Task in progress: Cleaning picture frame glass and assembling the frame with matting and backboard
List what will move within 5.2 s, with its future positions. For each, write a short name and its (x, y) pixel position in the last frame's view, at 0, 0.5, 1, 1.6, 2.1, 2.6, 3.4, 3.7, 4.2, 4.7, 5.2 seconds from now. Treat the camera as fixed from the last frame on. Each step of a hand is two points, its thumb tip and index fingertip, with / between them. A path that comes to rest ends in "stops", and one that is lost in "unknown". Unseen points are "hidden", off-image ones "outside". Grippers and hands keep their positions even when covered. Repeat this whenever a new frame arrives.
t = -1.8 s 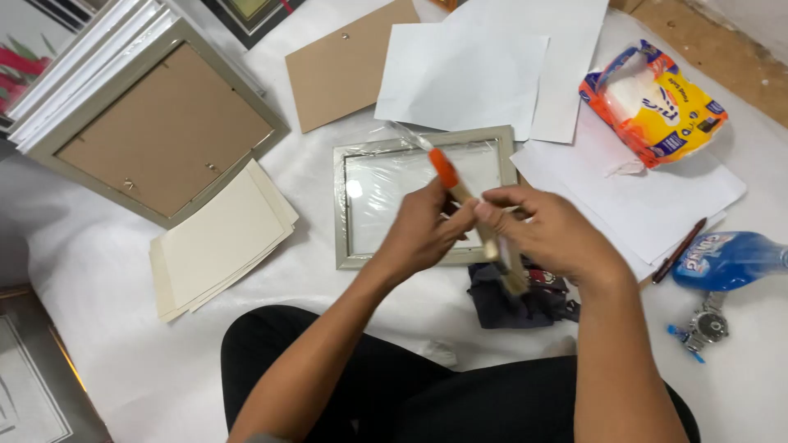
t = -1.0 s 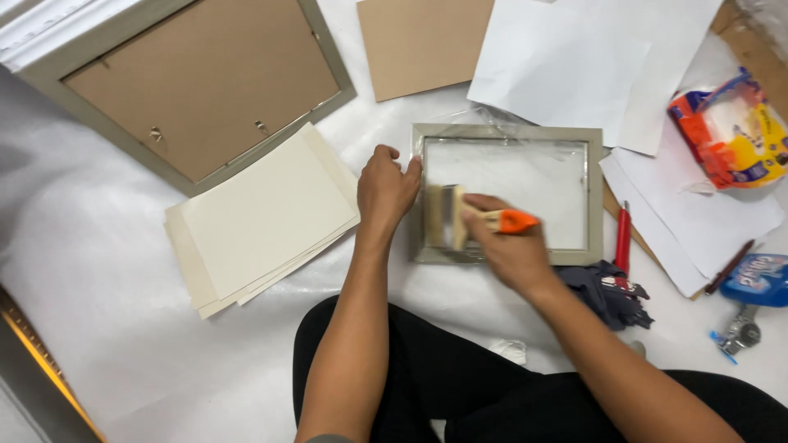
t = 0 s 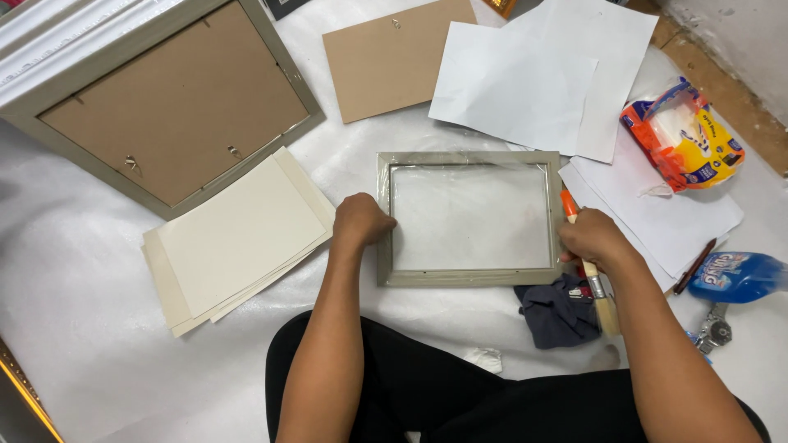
paintbrush with orange-tipped handle: (590, 265) (582, 253) (527, 255) (500, 208) (461, 206) (552, 220) (584, 229) (523, 238) (580, 200) (589, 175) (466, 246)
left hand: (385, 226)/(376, 228) (399, 202)/(398, 201) (388, 189)/(377, 151) (398, 203)/(410, 150) (383, 205)/(387, 207) (396, 213)/(380, 204) (394, 218)/(374, 200) stops
right hand: (575, 235)/(570, 241) (559, 193)/(547, 199) (486, 225)/(476, 213) (503, 159)/(498, 152) (470, 198)/(461, 215) (563, 211)/(558, 227) (586, 228)/(587, 224) (528, 238)/(522, 228) (595, 185)/(595, 202) (593, 166)/(588, 173) (459, 252)/(459, 248)

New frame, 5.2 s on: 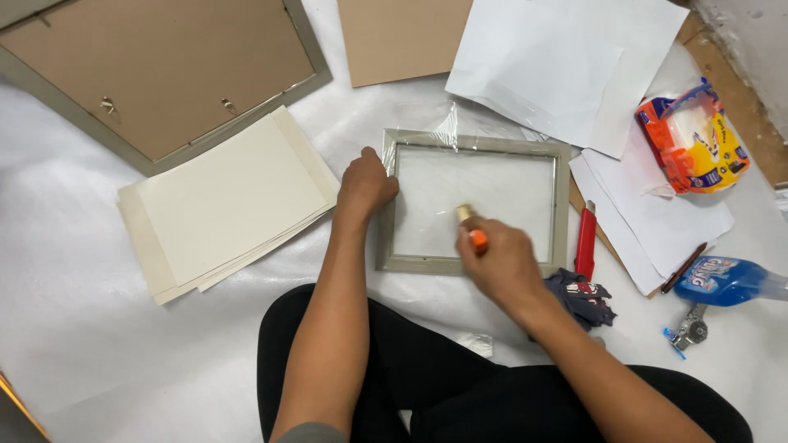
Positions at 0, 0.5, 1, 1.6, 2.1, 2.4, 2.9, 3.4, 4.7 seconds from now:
paintbrush with orange-tipped handle: (470, 228) (441, 193) (493, 195) (586, 187) (568, 223) (476, 233) (523, 213) (509, 187) (562, 223)
right hand: (462, 233)/(462, 229) (437, 199)/(440, 182) (489, 192)/(490, 180) (588, 183)/(589, 175) (574, 220)/(574, 211) (471, 234)/(468, 219) (523, 209)/(520, 200) (511, 184)/(504, 177) (565, 221)/(565, 217)

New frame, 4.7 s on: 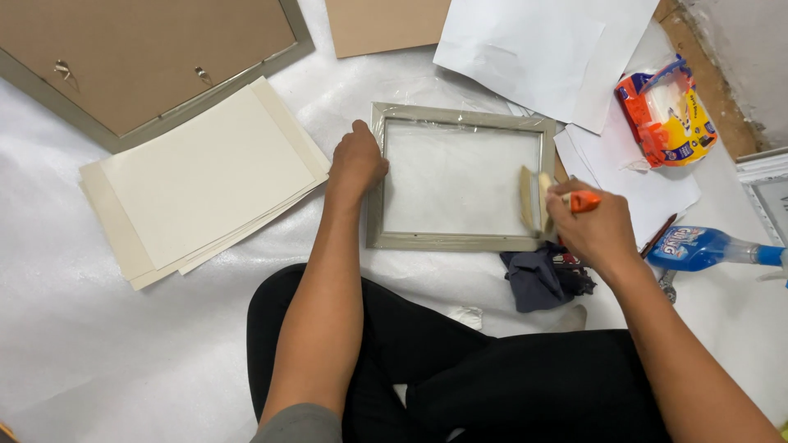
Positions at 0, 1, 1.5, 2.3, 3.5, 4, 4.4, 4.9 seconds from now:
paintbrush with orange-tipped handle: (554, 201) (578, 201) (457, 173) (528, 168) (559, 208) (529, 184) (444, 167) (627, 186)
right hand: (557, 199)/(557, 194) (585, 199)/(582, 193) (462, 167)/(458, 161) (545, 160)/(547, 161) (558, 205)/(554, 201) (538, 181)/(532, 175) (444, 168)/(438, 158) (623, 183)/(622, 178)

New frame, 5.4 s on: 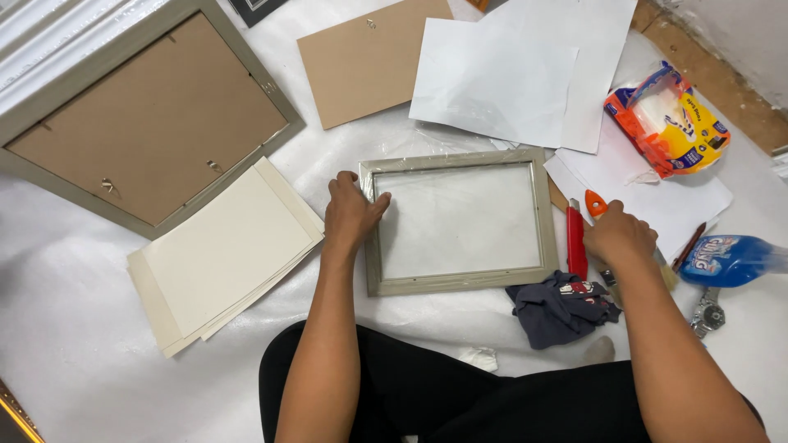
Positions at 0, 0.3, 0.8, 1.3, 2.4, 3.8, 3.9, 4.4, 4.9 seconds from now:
paintbrush with orange-tipped handle: (628, 240) (620, 244) (610, 246) stops
left hand: (387, 195)/(352, 178) (383, 194)/(358, 155) (382, 175)/(355, 158) (379, 174)/(359, 163) (374, 167)/(365, 164) (367, 169)/(354, 163) (366, 169)/(354, 163) (368, 168)/(362, 162) (369, 160)/(363, 153)
right hand: (588, 227)/(612, 222) (589, 234)/(621, 194) (544, 215)/(549, 200) (528, 219)/(534, 203) (533, 221)/(533, 207) (540, 214)/(529, 202) (539, 215)/(530, 204) (536, 215)/(529, 207) (529, 223)/(524, 206)

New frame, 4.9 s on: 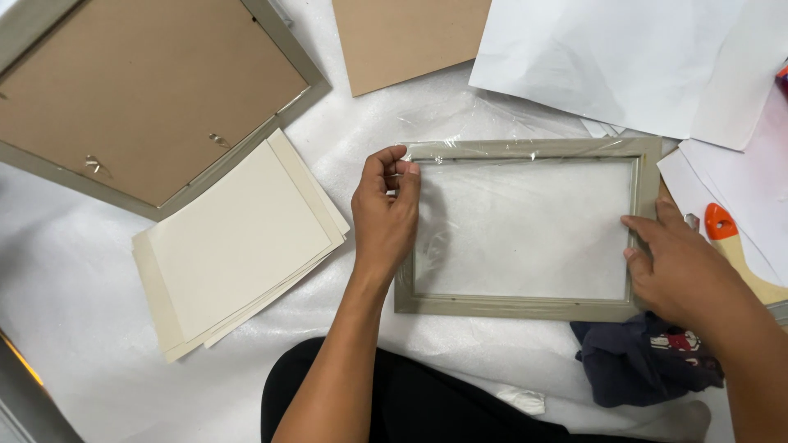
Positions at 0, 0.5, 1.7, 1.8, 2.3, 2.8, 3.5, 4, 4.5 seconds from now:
dark grey cloth: (643, 359) (643, 359) (643, 359) (643, 359) (695, 377) (605, 412) outside outside (578, 437)
left hand: (415, 168)/(408, 151) (419, 168)/(406, 153) (417, 179)/(393, 155) (429, 175)/(407, 149) (670, 362)/(673, 345) (591, 402)/(587, 424) outside/(525, 405) (507, 399)/(525, 403) (550, 405)/(560, 378)
right hand: (637, 253)/(631, 223) (634, 250)/(628, 222) (724, 248)/(693, 229) (769, 231)/(744, 221) outside (666, 437)/(617, 346) outside outside (604, 431)/(618, 384)

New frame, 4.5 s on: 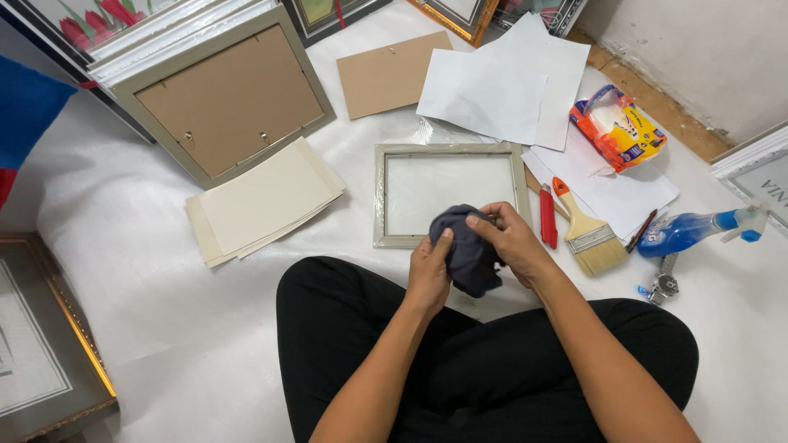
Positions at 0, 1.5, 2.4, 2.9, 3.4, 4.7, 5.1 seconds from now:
dark grey cloth: (467, 249) (417, 183) (498, 195) (421, 219) (422, 220) (460, 214) (419, 185)
left hand: (449, 228)/(456, 229) (383, 203)/(373, 190) stops
right hand: (471, 220)/(480, 215) (408, 198)/(407, 179) (491, 181)/(502, 171) (424, 229)/(406, 230) (414, 234)/(398, 235) (447, 222)/(441, 213) (402, 188)/(393, 174)

